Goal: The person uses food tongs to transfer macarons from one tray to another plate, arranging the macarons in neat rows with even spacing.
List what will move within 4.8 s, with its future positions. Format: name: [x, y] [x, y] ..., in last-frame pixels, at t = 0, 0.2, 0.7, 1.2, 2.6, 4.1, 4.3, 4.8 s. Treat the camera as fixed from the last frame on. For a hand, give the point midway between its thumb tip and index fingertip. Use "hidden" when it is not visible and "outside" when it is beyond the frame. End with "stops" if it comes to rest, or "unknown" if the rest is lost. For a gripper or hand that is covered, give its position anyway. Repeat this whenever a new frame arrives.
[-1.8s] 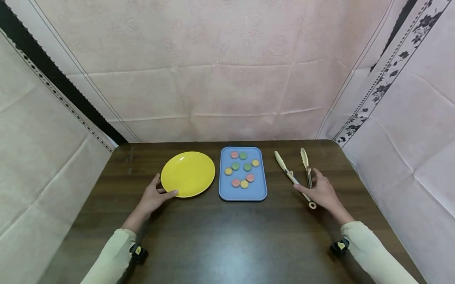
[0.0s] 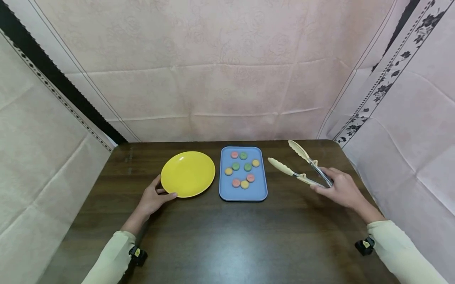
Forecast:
cream food tongs: [306, 168] [301, 170] [289, 175] [283, 181] [280, 182] [219, 160] [210, 160] [202, 165]
pink macaron: [250, 178] [250, 178] [250, 178] [250, 178] [251, 178] [194, 151] [185, 155] [181, 160]
right hand: [313, 177] [310, 178] [297, 182] [290, 187] [287, 187] [226, 165] [217, 165] [209, 167]

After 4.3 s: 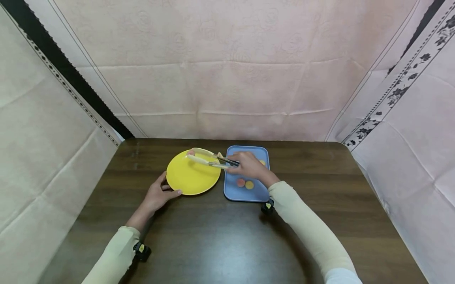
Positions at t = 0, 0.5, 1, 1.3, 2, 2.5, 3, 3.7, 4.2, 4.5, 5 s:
cream food tongs: [216, 159] [208, 163] [206, 165] [213, 162] [261, 168] [280, 181] [281, 190] [280, 191] [281, 191] [281, 187] [275, 178]
pink macaron: [191, 153] [187, 158] stops
yellow macaron: [250, 185] [250, 185] [250, 185] [250, 185] [250, 185] [250, 185] [250, 185] [250, 184] [250, 183] [250, 179] [244, 169]
right hand: [223, 164] [215, 166] [214, 167] [221, 167] [269, 174] [288, 186] [289, 195] [288, 196] [288, 196] [289, 192] [282, 184]

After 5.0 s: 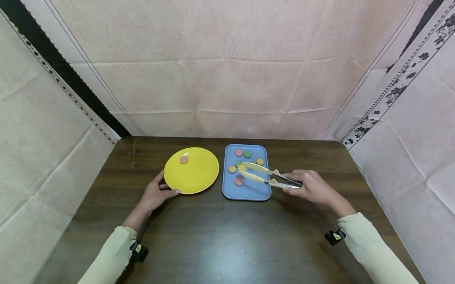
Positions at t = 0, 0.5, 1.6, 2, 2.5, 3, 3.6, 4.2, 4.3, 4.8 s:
cream food tongs: [274, 177] [258, 164] [220, 157] [215, 160] [215, 161] [228, 159] [259, 169] [270, 184] [269, 185] [268, 189]
yellow macaron: [242, 168] [227, 157] [195, 153] [192, 156] stops
right hand: [281, 183] [266, 170] [228, 160] [222, 164] [223, 165] [236, 164] [267, 175] [278, 190] [277, 191] [276, 194]

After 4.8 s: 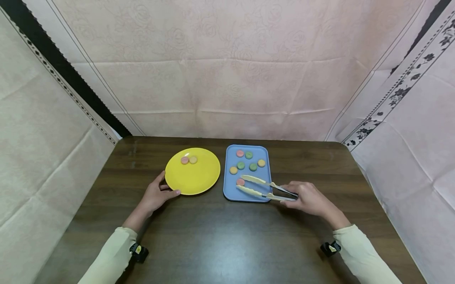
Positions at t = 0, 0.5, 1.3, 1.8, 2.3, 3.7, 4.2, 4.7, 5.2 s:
cream food tongs: [270, 190] [270, 191] [266, 180] [254, 168] [238, 160] [231, 161] [254, 159] [282, 165] [291, 166]
pink macaron: [240, 182] [240, 182] [235, 170] [223, 159] [211, 155] [201, 160] stops
right hand: [278, 195] [278, 196] [273, 187] [262, 174] [247, 166] [238, 166] [261, 166] [290, 172] [300, 172]

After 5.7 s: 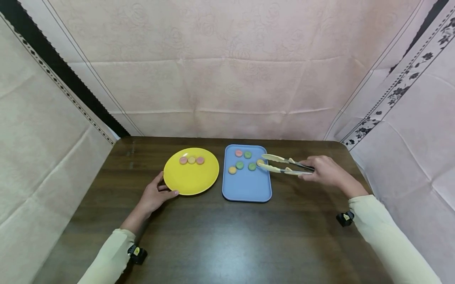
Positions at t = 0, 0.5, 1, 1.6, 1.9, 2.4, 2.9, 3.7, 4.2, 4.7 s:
cream food tongs: [288, 166] [287, 164] [286, 164] [286, 165] [284, 165] [272, 158] [243, 156] [209, 165] [203, 168] [214, 165]
yellow macaron: [260, 163] [260, 163] [261, 162] [259, 161] [256, 158] [244, 150] [212, 149] [183, 162] [180, 167] [179, 169]
right hand: [297, 171] [296, 169] [295, 168] [294, 170] [291, 170] [279, 165] [252, 162] [218, 169] [212, 171] [223, 169]

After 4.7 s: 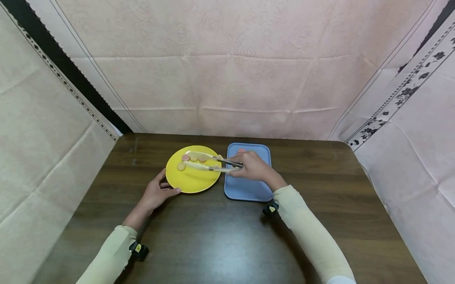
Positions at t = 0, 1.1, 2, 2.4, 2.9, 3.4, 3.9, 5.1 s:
cream food tongs: [217, 163] [282, 164] [282, 174] [282, 174] [282, 174] [279, 172] [266, 169] [220, 168]
green macaron: [255, 166] [255, 166] [255, 166] [255, 166] [255, 165] [250, 160] [237, 159] [195, 164]
right hand: [225, 168] [290, 171] [291, 179] [291, 180] [291, 181] [286, 179] [272, 176] [228, 173]

